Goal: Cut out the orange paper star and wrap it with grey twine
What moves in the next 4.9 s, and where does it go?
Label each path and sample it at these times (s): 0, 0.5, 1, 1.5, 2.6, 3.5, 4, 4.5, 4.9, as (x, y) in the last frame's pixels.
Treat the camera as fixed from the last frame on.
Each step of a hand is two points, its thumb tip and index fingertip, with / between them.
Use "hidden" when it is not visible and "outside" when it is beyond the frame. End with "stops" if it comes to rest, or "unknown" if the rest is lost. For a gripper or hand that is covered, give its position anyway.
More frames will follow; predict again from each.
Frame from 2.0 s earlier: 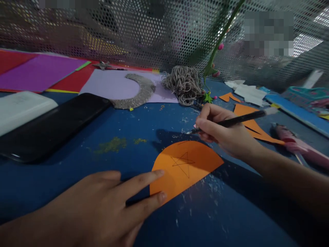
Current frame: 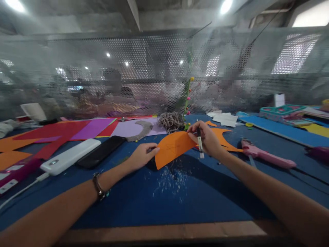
orange paper semicircle with drawn star: (174, 148) (173, 155) (170, 163) (179, 138) (168, 165) stops
black marker pen: (199, 142) (195, 146) (186, 165) (205, 144) (193, 156) (191, 161) (175, 149) (170, 160) (161, 138)
left hand: (160, 149)/(156, 155) (159, 150)/(156, 157) (161, 157)/(159, 155) (154, 143)/(155, 141) (166, 158)/(168, 160) (169, 164)/(169, 165) (165, 155)/(161, 160) (159, 151)/(156, 166) (152, 144)/(153, 145)
right hand: (189, 135)/(195, 133) (185, 139)/(189, 138) (179, 173)/(176, 155) (184, 137)/(189, 141) (176, 155)/(176, 155) (177, 153)/(169, 156) (178, 147)/(177, 145) (172, 163)/(180, 160) (187, 140)/(188, 137)

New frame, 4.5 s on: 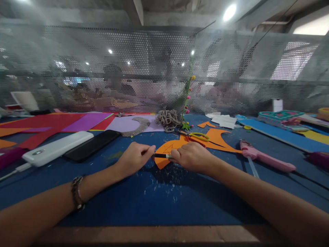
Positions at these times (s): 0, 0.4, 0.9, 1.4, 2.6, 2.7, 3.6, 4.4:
orange paper semicircle with drawn star: (167, 150) (167, 150) (170, 154) (172, 152) (142, 121) (142, 121) (140, 130) (130, 131)
black marker pen: (166, 156) (158, 134) (138, 136) stops
red and yellow handled scissors: (193, 137) (193, 137) (193, 138) (194, 133) (176, 149) (176, 150) (172, 158) (165, 159)
left hand: (154, 146)/(151, 162) (147, 139)/(149, 140) (164, 159)/(160, 149) (162, 158)/(158, 150) (144, 131)/(142, 136) (145, 131)/(143, 137) (155, 141)/(152, 152) (152, 140)/(151, 152)
right hand: (168, 160)/(176, 157) (185, 137)/(186, 134) (193, 142)/(198, 142) (192, 135)/(199, 135) (177, 153)/(184, 154) (176, 155)/(182, 156) (173, 158)/(179, 163) (172, 161)/(181, 165)

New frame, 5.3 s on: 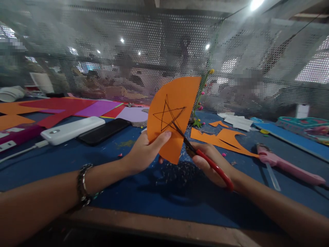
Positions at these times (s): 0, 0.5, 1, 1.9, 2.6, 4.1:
orange paper semicircle with drawn star: (171, 117) (172, 122) (172, 122) (174, 125) (173, 125) (176, 130)
red and yellow handled scissors: (200, 154) (201, 154) (200, 154) (202, 153) (203, 152) (215, 154)
left hand: (172, 134)/(171, 145) (177, 140)/(176, 152) (177, 139)/(176, 151) (170, 130)/(165, 153) (169, 129)/(166, 152) (174, 128)/(170, 144)
right hand: (192, 156)/(197, 161) (193, 157)/(193, 162) (192, 156)/(192, 166) (194, 156)/(193, 165) (196, 155)/(201, 163) (210, 148)/(193, 172)

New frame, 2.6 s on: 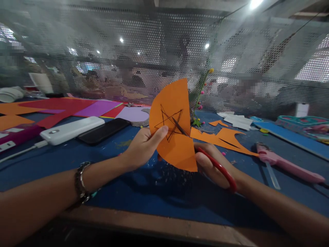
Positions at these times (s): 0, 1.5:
red and yellow handled scissors: (203, 151) (214, 152)
left hand: (169, 128)/(165, 151) (173, 127)/(169, 143)
right hand: (196, 154)/(200, 162) (209, 147)/(193, 171)

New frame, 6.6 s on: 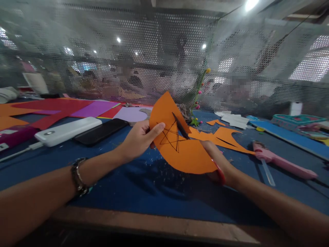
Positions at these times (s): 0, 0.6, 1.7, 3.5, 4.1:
orange paper semicircle with drawn star: (174, 136) (171, 121) (171, 126) (171, 128) (171, 128)
left hand: (166, 126)/(159, 137) (166, 124)/(167, 127) (164, 125)/(166, 124) (165, 126)/(167, 126) (165, 126)/(168, 125)

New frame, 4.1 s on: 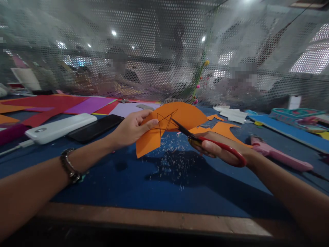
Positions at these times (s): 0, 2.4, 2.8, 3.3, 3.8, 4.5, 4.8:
left hand: (160, 121)/(164, 120) (160, 122)/(158, 125) (160, 121)/(163, 121) (163, 126)/(164, 126) (161, 124)/(160, 127) (163, 127)/(161, 131) (164, 128)/(161, 132)

